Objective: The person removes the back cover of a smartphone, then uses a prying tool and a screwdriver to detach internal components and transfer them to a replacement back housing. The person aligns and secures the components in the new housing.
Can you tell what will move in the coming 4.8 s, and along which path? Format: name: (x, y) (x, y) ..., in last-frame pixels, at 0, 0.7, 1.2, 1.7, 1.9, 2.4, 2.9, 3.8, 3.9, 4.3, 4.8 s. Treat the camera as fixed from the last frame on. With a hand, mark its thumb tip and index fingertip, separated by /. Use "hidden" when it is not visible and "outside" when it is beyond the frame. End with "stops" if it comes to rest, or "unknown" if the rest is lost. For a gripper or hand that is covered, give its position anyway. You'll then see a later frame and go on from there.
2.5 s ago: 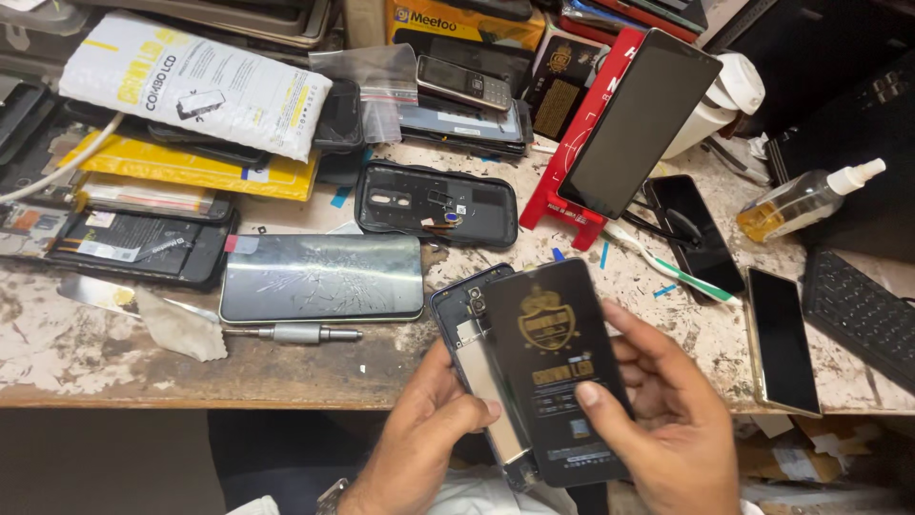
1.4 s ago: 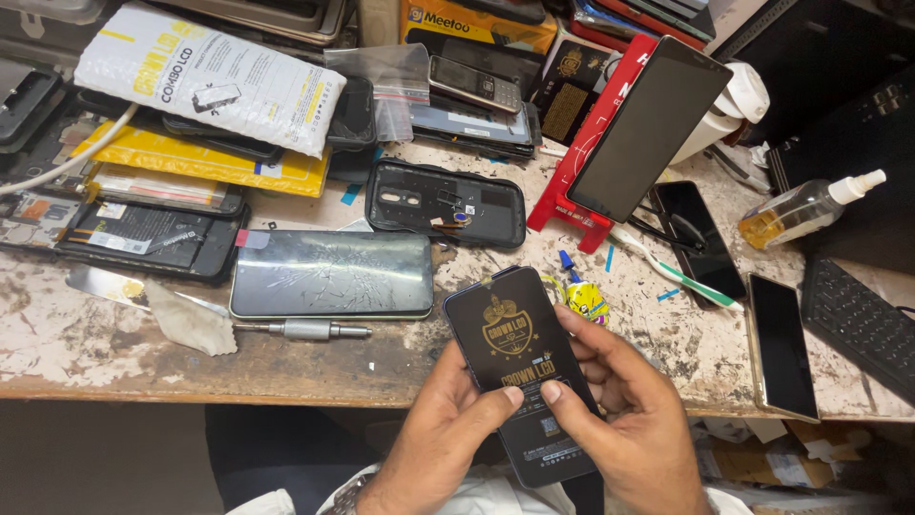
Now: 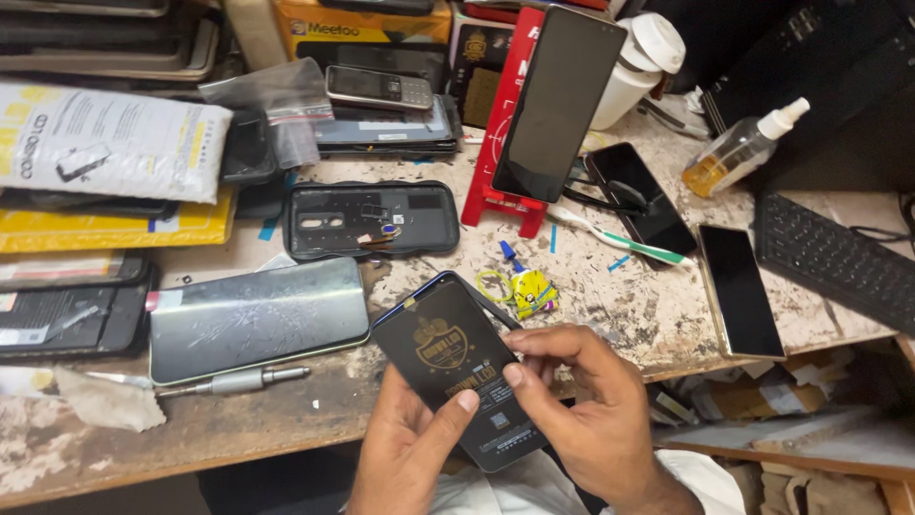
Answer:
blue smartphone with Crown LCD screen: (460, 372) (493, 372) (521, 373) (524, 373) (523, 375) (520, 375) (516, 384) (526, 407) (525, 409) (521, 408) (557, 431)
left hand: (467, 400)/(447, 332) (499, 397)/(473, 327) (516, 394)/(494, 331) (519, 390)/(496, 337) (519, 389)/(494, 334) (519, 395)/(494, 336) (517, 409)/(491, 346) (527, 438)/(515, 379) (527, 440)/(517, 381) (519, 438)/(511, 384) (509, 437)/(537, 399)
right hand: (514, 375)/(520, 349) (550, 391)/(547, 362) (572, 388)/(579, 369) (581, 390)/(589, 365) (577, 386)/(585, 364) (577, 389)/(584, 355) (572, 391)/(577, 363) (578, 389)/(567, 366) (582, 389)/(571, 366) (574, 387)/(563, 368) (643, 424)/(618, 392)

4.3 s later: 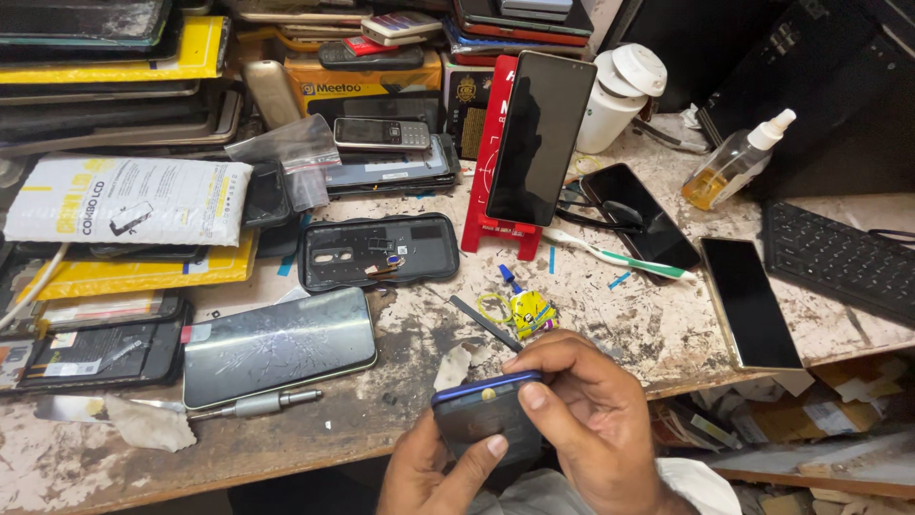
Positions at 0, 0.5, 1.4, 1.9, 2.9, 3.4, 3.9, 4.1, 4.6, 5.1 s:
blue smartphone with Crown LCD screen: (490, 415) (499, 427) (479, 405) (467, 409) (450, 403) (442, 413) (442, 405) (436, 426) (407, 435) (406, 431)
black tweezers: (488, 325) (488, 325) (488, 325) (488, 325) (488, 325) (488, 325) (488, 325) (488, 325) (489, 322) (642, 310)
left hand: (498, 446)/(490, 395) (469, 439)/(485, 401) (470, 422)/(468, 383) (465, 419)/(453, 394) (424, 433)/(426, 396) (428, 440)/(422, 408) (416, 444)/(411, 403) (410, 454)/(408, 424) (381, 468)/(377, 435) (384, 460)/(382, 426)
right hand: (528, 391)/(517, 374) (565, 417)/(544, 388) (529, 404)/(517, 373) (507, 406)/(501, 386) (495, 393)/(494, 371) (504, 399)/(502, 378) (509, 384)/(503, 363) (493, 407)/(484, 378) (505, 377)/(486, 320) (544, 353)/(559, 323)

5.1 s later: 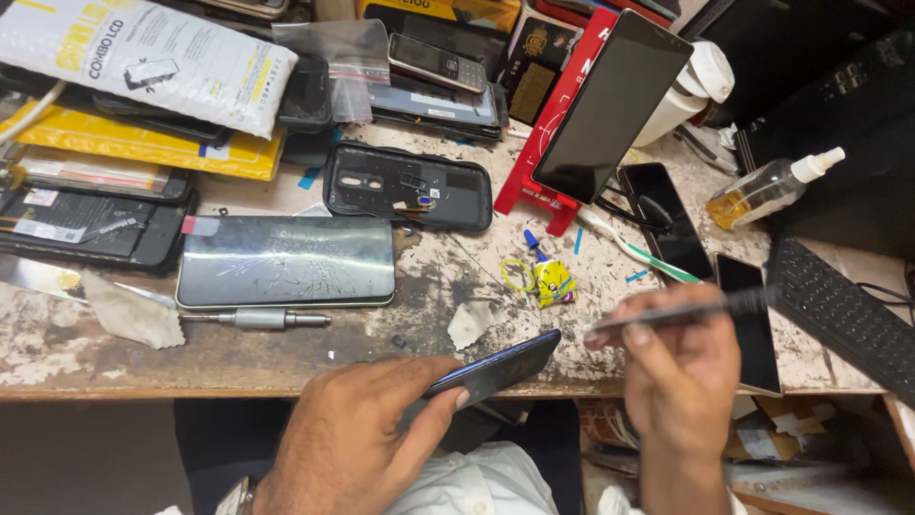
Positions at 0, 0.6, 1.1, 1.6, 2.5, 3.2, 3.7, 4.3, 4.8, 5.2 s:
blue smartphone with Crown LCD screen: (480, 376) (486, 378) (484, 381) (483, 379) (494, 382) (492, 389) (499, 396) (506, 397) stops
black tweezers: (683, 312) (619, 396) (609, 412) (552, 448) (621, 424) (623, 435) (618, 467) (630, 460) (646, 456) (578, 451)
left hand: (456, 401)/(452, 367) (465, 404)/(464, 371) (466, 406)/(461, 373) (462, 409)/(460, 376) (469, 413)/(462, 376) (470, 426)/(467, 388) (475, 431)/(474, 393) stops
right hand: (637, 326)/(660, 299) (549, 385)/(605, 372) (537, 394)/(591, 385) (511, 409)/(571, 430) (578, 409)/(573, 400) (563, 412)/(567, 397) (555, 437)/(560, 417) (573, 431)/(578, 419) (581, 423)/(587, 411) (562, 454)/(563, 431)

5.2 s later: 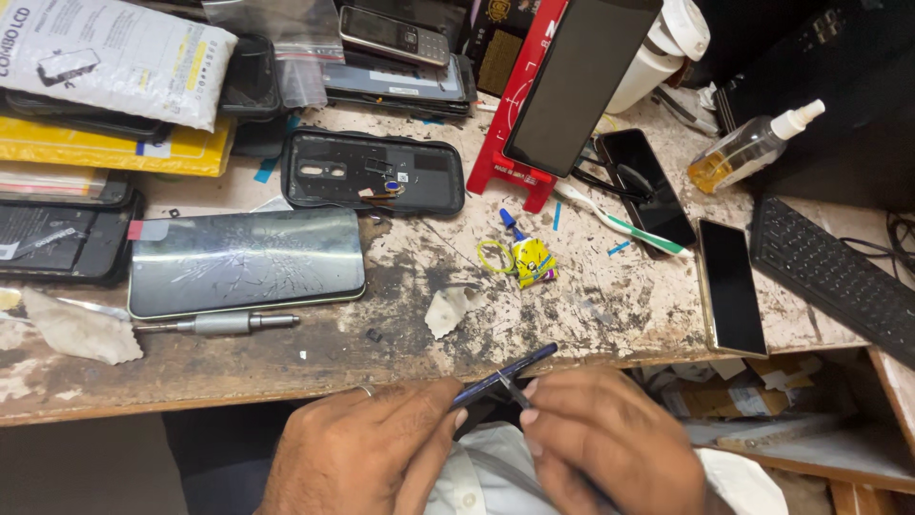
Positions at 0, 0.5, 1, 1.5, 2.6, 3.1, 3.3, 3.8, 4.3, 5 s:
blue smartphone with Crown LCD screen: (480, 388) (476, 388) (487, 402) (496, 407) (472, 400) (469, 385) (472, 379) (528, 383) (473, 354) (447, 381)
black tweezers: (555, 441) (711, 393) (610, 264) (632, 262) stops
left hand: (451, 431)/(450, 388) (446, 425)/(443, 387) (451, 441)/(452, 401) (467, 439)/(467, 405) (458, 422)/(449, 377) (439, 400)/(443, 364) (418, 388)/(429, 354) (349, 332)/(445, 318) (373, 332)/(421, 313) (357, 350)/(401, 340)
right hand: (539, 445)/(537, 422) (648, 362)/(646, 347) (600, 266)/(626, 282) (522, 409)/(526, 386) (513, 389)/(517, 375) (530, 373)/(535, 355) (533, 368)/(541, 351) (565, 447)/(547, 448) (527, 345)/(527, 301) (469, 354)/(468, 348)

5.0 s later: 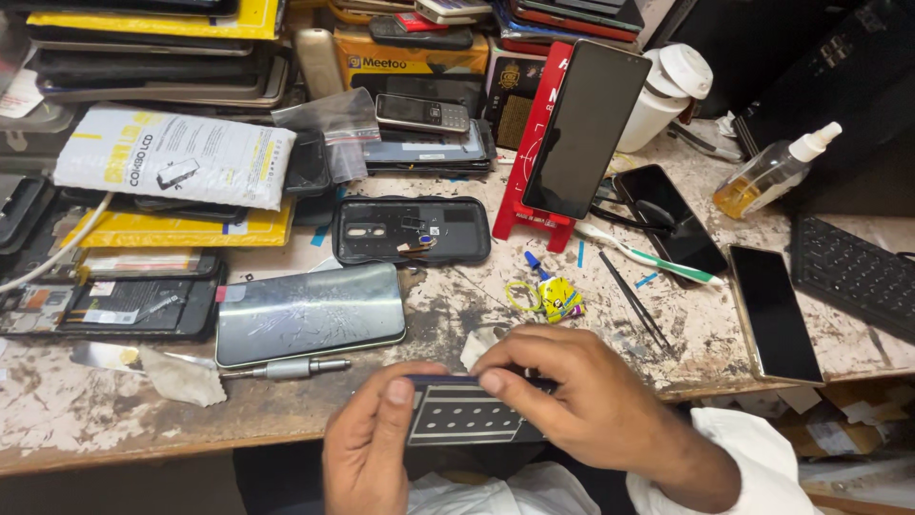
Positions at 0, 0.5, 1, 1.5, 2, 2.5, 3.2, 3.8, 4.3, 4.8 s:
blue smartphone with Crown LCD screen: (475, 409) (465, 400) (459, 386) (486, 370) (493, 358) (514, 394) (498, 379) (467, 385) (465, 378) (463, 376)
left hand: (397, 384)/(435, 375) (357, 371)/(396, 361) (338, 362)/(382, 347) (374, 361)/(408, 330) (393, 373)/(421, 364) (446, 419)/(470, 398) (440, 416)/(464, 397) (436, 375)/(457, 358) (449, 381)/(448, 340) (425, 362)/(449, 338)
right hand: (491, 383)/(492, 378) (538, 359)/(520, 364) (561, 337)/(541, 342) (591, 330)/(577, 327) (599, 320)/(585, 318) (587, 304)/(573, 314) (582, 302)/(559, 319) (519, 366)/(517, 383) (517, 376)/(502, 369) (512, 383)/(502, 368)

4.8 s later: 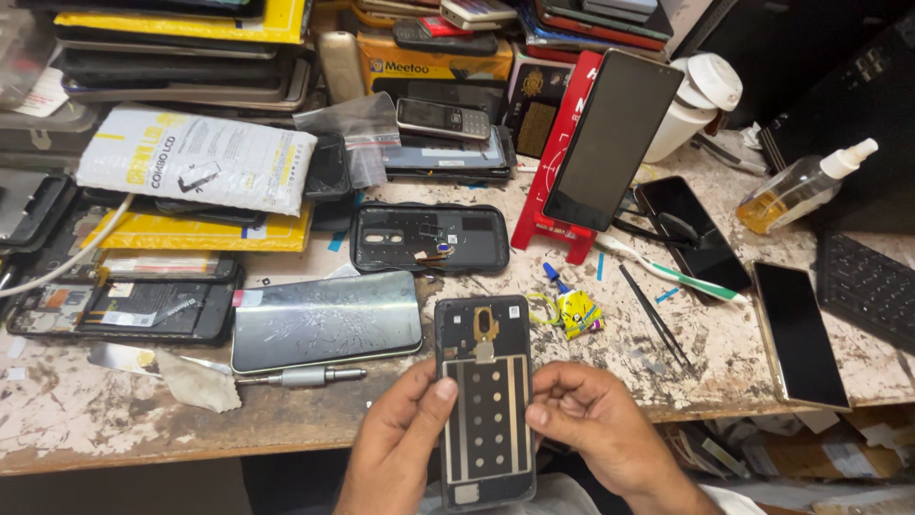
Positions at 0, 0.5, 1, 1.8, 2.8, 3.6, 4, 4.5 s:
blue smartphone with Crown LCD screen: (485, 402) (424, 410) (364, 396) (373, 390) (403, 399) (404, 405) stops
blue fingerprint sensor with orange flex cable: (436, 252) (436, 252) (428, 252) (444, 232) (451, 336) (425, 337) (420, 344) (424, 346)
left hand: (447, 388)/(471, 361) (401, 409)/(398, 368) (340, 390)/(338, 355) (351, 385)/(348, 343) (394, 399)/(389, 344) (373, 375)/(389, 353) (368, 373)/(390, 361) (373, 377)/(393, 359)
right hand: (535, 410)/(524, 393) (501, 404)/(487, 389) (425, 255)/(436, 245) (447, 227)/(452, 224) (450, 343)/(443, 325) (415, 378)/(412, 349) stops

